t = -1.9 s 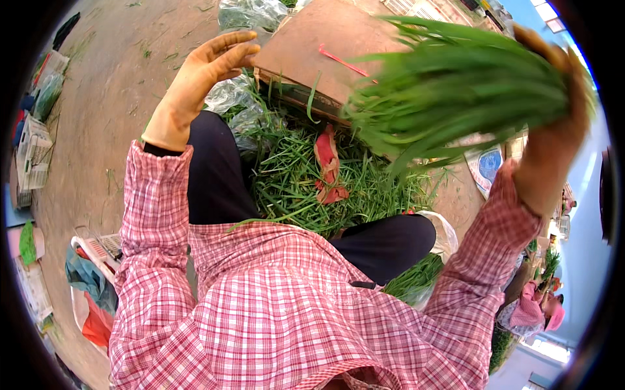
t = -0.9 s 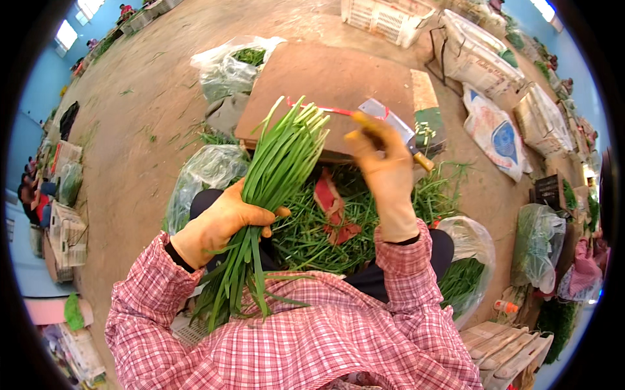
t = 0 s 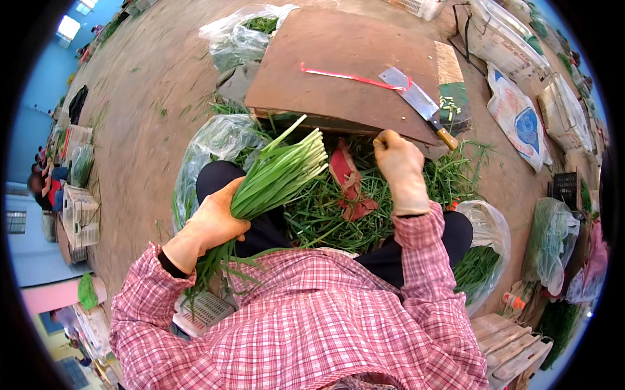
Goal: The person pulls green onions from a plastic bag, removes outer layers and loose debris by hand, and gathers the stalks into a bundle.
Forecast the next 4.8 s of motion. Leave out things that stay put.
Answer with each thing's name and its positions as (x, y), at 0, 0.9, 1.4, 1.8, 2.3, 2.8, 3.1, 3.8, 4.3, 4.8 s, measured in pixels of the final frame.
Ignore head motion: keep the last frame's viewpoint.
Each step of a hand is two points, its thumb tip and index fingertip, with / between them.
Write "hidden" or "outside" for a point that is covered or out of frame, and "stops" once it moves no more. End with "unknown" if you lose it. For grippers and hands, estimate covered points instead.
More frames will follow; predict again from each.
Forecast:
bunch of green onions: (252, 195) (260, 213) (264, 216) (264, 214) (267, 213) (265, 219) (268, 219) (268, 219) (271, 218) (266, 220)
left hand: (249, 223)/(253, 182) (260, 237)/(265, 200) (262, 243)/(270, 205) (259, 239)/(262, 201) (261, 237)/(266, 201) (261, 245)/(268, 208) (264, 246)/(271, 210) stops
right hand: (367, 139)/(372, 135) (315, 178)/(322, 174) (319, 174)/(321, 170) (312, 185)/(325, 167) (312, 188)/(329, 159) (352, 173)/(357, 155) (339, 180)/(337, 171) (324, 189)/(326, 177) (322, 179)/(327, 179) (358, 180)/(356, 182)

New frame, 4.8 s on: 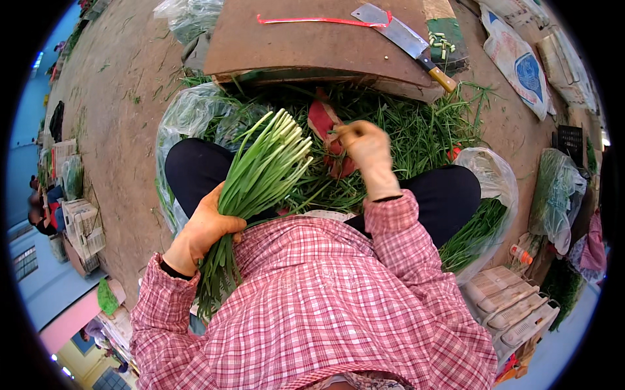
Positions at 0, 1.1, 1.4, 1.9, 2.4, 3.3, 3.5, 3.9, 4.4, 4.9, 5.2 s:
bunch of green onions: (241, 195) (250, 199) (246, 201) (255, 203) (251, 198) (232, 197) (231, 195) (237, 193) (243, 191) (252, 189) (254, 194)
left hand: (246, 224)/(248, 184) (254, 229)/(257, 188) (250, 230)/(252, 188) (249, 228)/(254, 186) (247, 223)/(247, 183) (235, 225)/(238, 187) (237, 226)/(245, 190) (244, 220)/(249, 194) (250, 224)/(252, 189) (256, 224)/(263, 195) (255, 228)/(265, 201)
right hand: (342, 133)/(341, 136) (333, 129)/(335, 134) (314, 143)/(321, 134) (289, 151)/(287, 135) (300, 158)/(310, 146) (371, 115)/(378, 110) (337, 128)/(337, 120) (315, 138)/(314, 128) (331, 120)/(333, 107) (329, 109)/(326, 107) (305, 129)/(309, 112)

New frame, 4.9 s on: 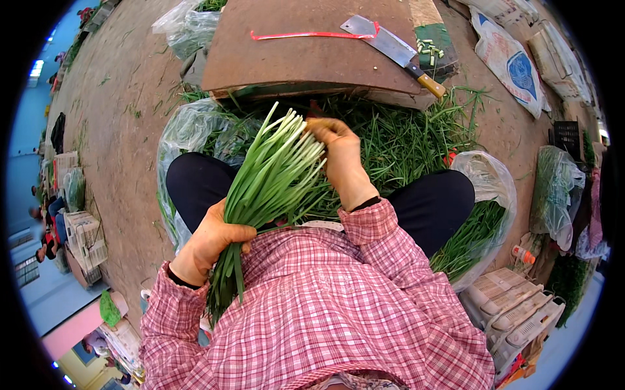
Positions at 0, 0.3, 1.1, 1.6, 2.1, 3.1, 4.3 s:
bunch of green onions: (249, 200) (252, 205) (257, 210) (258, 209) (234, 221) (207, 213) (314, 162)
left hand: (254, 234)/(260, 206) (253, 237)/(263, 211) (257, 246)/(266, 223) (255, 246)/(268, 222) (234, 254)/(246, 234) (213, 239)/(223, 212) (286, 205)/(302, 152)
right hand: (322, 121)/(320, 119) (299, 141)/(303, 125) (308, 139)/(300, 122) (308, 138)/(305, 123) (388, 113)/(390, 106) (345, 127)/(355, 117) (443, 14)/(416, 13)

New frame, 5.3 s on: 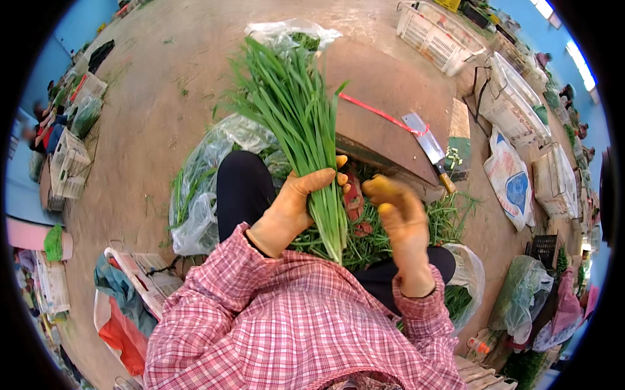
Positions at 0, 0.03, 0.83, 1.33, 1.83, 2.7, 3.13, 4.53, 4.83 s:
bunch of green onions: (303, 141) (306, 139) (503, 116) (431, 50) (370, 84) (370, 87) (369, 88) (426, 137) (426, 137)
left hand: (329, 174)/(340, 157) (332, 170)/(343, 156) (352, 112)/(356, 104) (352, 114)/(356, 107) (341, 98)/(346, 94) (345, 107)/(340, 111) (354, 129)/(340, 133) (454, 281)/(465, 285) (449, 285)/(458, 287)
right hand: (373, 211)/(375, 185) (365, 207)/(370, 182) (496, 151)/(487, 146) (413, 79)/(413, 83) (376, 118)/(382, 129) (377, 127)/(379, 133) (371, 126)/(375, 126) (386, 329)/(401, 336) (380, 324)/(399, 335)

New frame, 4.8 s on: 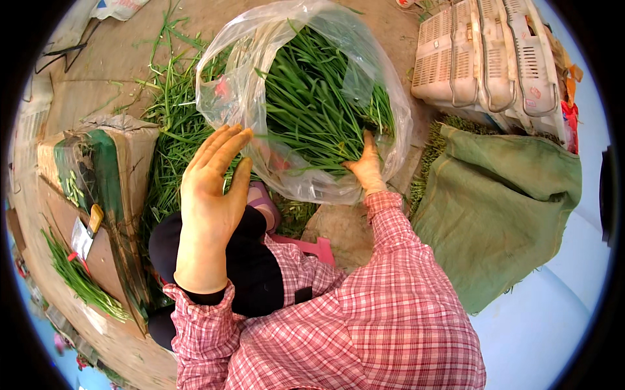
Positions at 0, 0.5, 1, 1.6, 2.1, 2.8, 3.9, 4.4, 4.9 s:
bunch of green onions: (320, 122) (325, 123) (323, 129) (359, 126) (396, 129) (402, 132) (372, 63) (378, 61) (361, 33)
left hand: (241, 161)/(246, 134) (253, 159)/(256, 133) (263, 163)/(268, 135) (366, 164)/(402, 126) (364, 150)/(371, 124) (361, 147)/(363, 131) (374, 57)/(367, 41) (354, 72)/(351, 58) (343, 56)/(328, 26)
right hand: (342, 162)/(364, 131) (352, 157)/(363, 136) (353, 165)/(364, 151) (370, 164)/(380, 135) (370, 151)/(377, 138) (374, 149)/(378, 143) (352, 175)/(350, 175) (395, 56)/(400, 61) (343, 69)/(338, 35)

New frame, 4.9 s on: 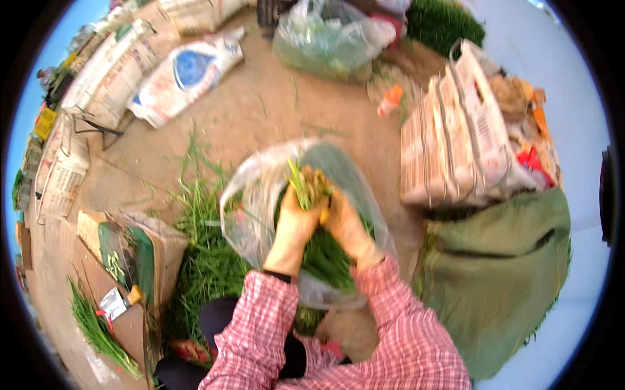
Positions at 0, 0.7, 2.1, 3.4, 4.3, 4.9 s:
bunch of green onions: (314, 200) (383, 185) (61, 316) outside outside outside
left hand: (326, 194)/(313, 170) (255, 220)/(243, 200) (85, 340)/(83, 324) outside outside outside
right hand: (320, 212)/(319, 179) (467, 135)/(452, 121) (102, 350)/(87, 328) (160, 358)/(159, 354) (165, 381)/(169, 374) (158, 351)/(153, 341)

